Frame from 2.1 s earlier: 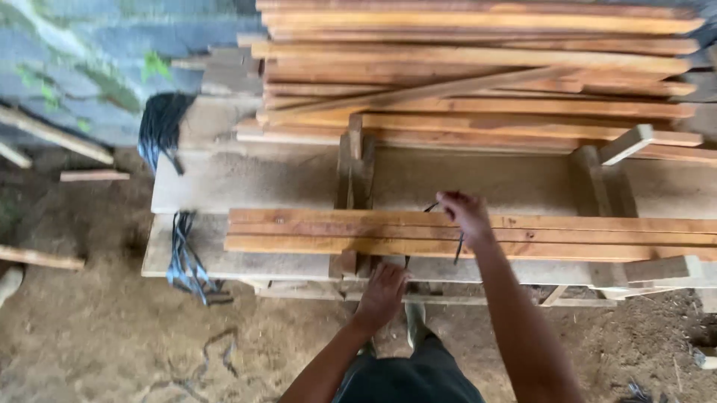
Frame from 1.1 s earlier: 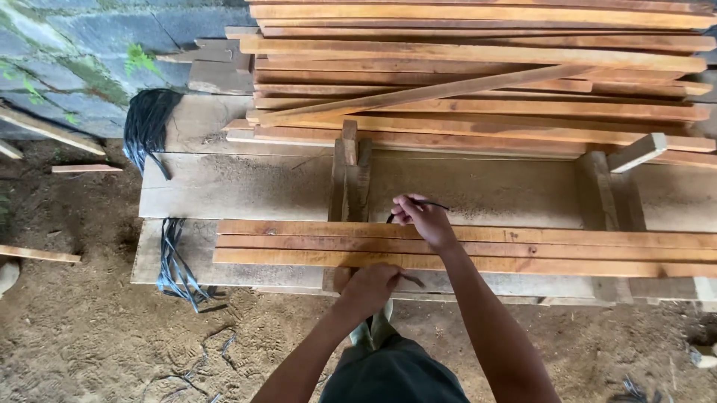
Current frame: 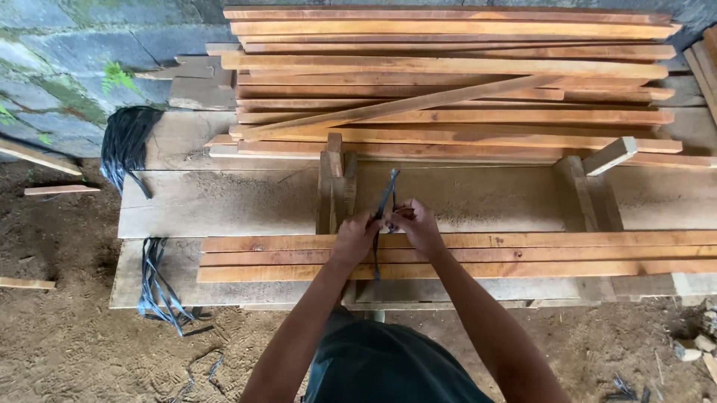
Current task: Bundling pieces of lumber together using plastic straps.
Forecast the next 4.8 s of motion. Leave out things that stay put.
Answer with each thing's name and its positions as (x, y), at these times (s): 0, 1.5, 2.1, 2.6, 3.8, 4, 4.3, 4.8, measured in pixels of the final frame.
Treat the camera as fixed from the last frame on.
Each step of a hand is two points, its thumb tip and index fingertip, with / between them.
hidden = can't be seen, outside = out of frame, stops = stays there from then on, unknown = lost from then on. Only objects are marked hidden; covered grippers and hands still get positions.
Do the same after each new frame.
left hand: (381, 222)/(377, 219) (384, 232)/(380, 250) (371, 214)/(375, 209) (371, 207)/(374, 214) (371, 215)/(367, 230) (375, 216)/(374, 222) (383, 215)/(381, 215) (386, 214)/(374, 233)
right hand: (387, 215)/(392, 211) (391, 231)/(404, 236) (390, 221)/(385, 216) (392, 212)/(394, 209) (393, 206)/(391, 206) (387, 219)/(388, 211) stops

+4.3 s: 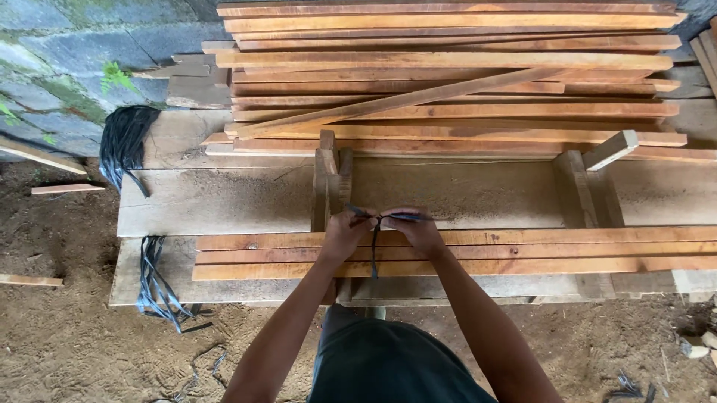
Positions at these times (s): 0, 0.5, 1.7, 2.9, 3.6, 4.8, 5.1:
left hand: (378, 215)/(376, 215) (380, 214)/(369, 234) (370, 221)/(365, 226) (367, 222)/(362, 235) (373, 213)/(379, 231) (359, 239)/(369, 261) (361, 246)/(373, 252)
right hand: (381, 222)/(382, 212) (382, 221)/(380, 214) (377, 215)/(375, 215) (374, 212)/(379, 217) (387, 195)/(384, 202) (374, 197)/(377, 204) (364, 202)/(367, 206)

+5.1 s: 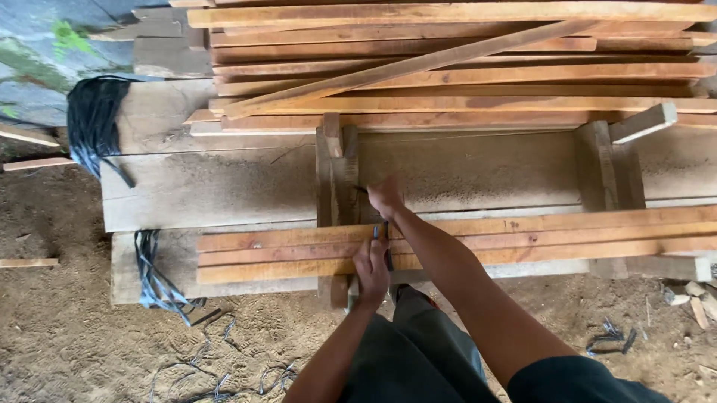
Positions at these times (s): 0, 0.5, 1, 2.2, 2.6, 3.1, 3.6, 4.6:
black plastic strap: (385, 233) (385, 234) (386, 244) (389, 237) (384, 240) (383, 231) (382, 242) (397, 241)
left hand: (375, 243)/(388, 249) (369, 236)/(387, 247) (373, 243)/(385, 264) (377, 234)/(388, 253) (379, 240)/(388, 249) (379, 232)/(395, 250) stops

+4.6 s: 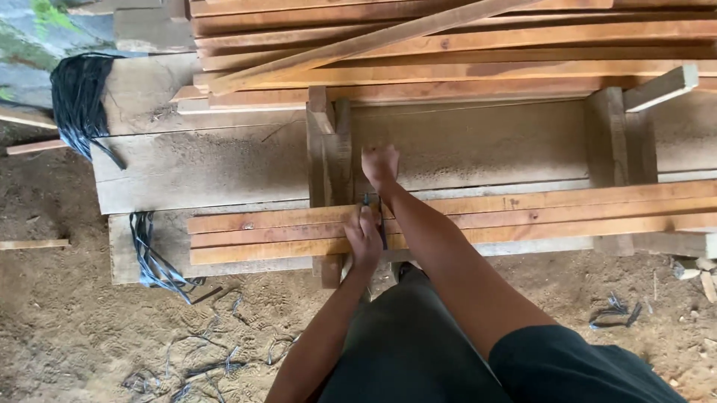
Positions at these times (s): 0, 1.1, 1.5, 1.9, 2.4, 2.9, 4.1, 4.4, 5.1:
left hand: (360, 206)/(376, 225) (363, 181)/(363, 196) (352, 166)/(357, 184) (355, 165)/(361, 180) (368, 185)/(367, 203) (374, 188)/(380, 195) (371, 200)/(369, 197) (373, 199)/(368, 194) (367, 206)/(351, 194)
right hand: (368, 153)/(371, 162) (405, 164)/(403, 177) (388, 208)/(397, 199) (384, 223)/(370, 204) (386, 223)/(372, 205) (410, 199)/(406, 201) (371, 206)/(377, 196) (372, 208)/(373, 201) (372, 209)/(369, 206)

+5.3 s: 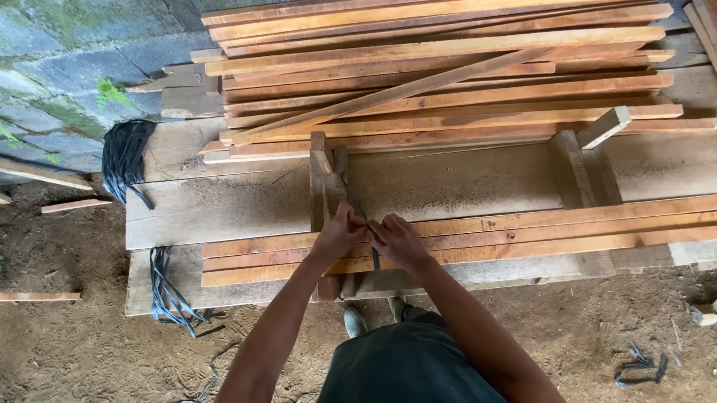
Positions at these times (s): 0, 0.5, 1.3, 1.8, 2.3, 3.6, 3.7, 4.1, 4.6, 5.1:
black plastic strap: (374, 246) (374, 241) (375, 238) (376, 241) (372, 238) (374, 233) (374, 232) (373, 231) (371, 244) (371, 244)
left hand: (368, 228)/(353, 221) (367, 230)/(357, 222) (377, 229)/(367, 226) (373, 229)/(365, 230) (378, 233)/(362, 234) (373, 227)/(361, 242) (372, 226)/(363, 242) (379, 228)/(368, 242) (344, 227)/(345, 228) (303, 232)/(302, 220)
right hand: (370, 230)/(369, 227) (370, 230)/(375, 230) (370, 223)/(372, 225) (373, 224)/(376, 219) (372, 217)/(382, 214) (368, 190)/(376, 191) (369, 189)/(376, 191) (370, 190)/(368, 197) (373, 188)/(376, 198) (380, 225)/(387, 218)

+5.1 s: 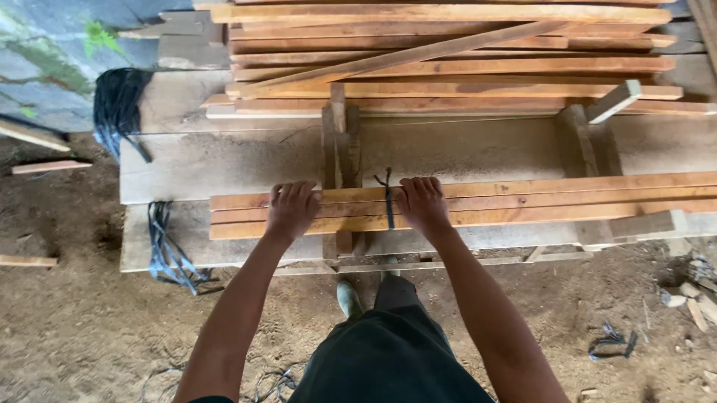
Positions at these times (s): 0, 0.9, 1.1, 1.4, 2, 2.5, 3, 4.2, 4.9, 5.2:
bundle of orange lumber strips: (470, 204) (478, 203) (476, 196) (487, 195) (478, 198) (483, 199) (477, 197) (488, 195) stops
black plastic strap: hidden hidden hidden hidden hidden hidden (162, 240) (333, 303) (428, 295) (484, 290)
left hand: (316, 197)/(314, 185) (324, 204)/(307, 178) (325, 213)/(309, 184) (315, 236)/(314, 205) (243, 255)/(247, 221) (204, 237)/(202, 230) (186, 231)/(193, 224) (339, 320)/(338, 324) (450, 314)/(446, 293) (464, 282)/(468, 275)
right hand: (396, 191)/(402, 185) (396, 190)/(405, 173) (398, 197)/(413, 170) (398, 214)/(410, 195) (330, 211)/(349, 204) (324, 216)/(345, 219) (323, 216)/(340, 223) (336, 313)/(326, 314) (456, 314)/(452, 312) (486, 300)/(484, 291)

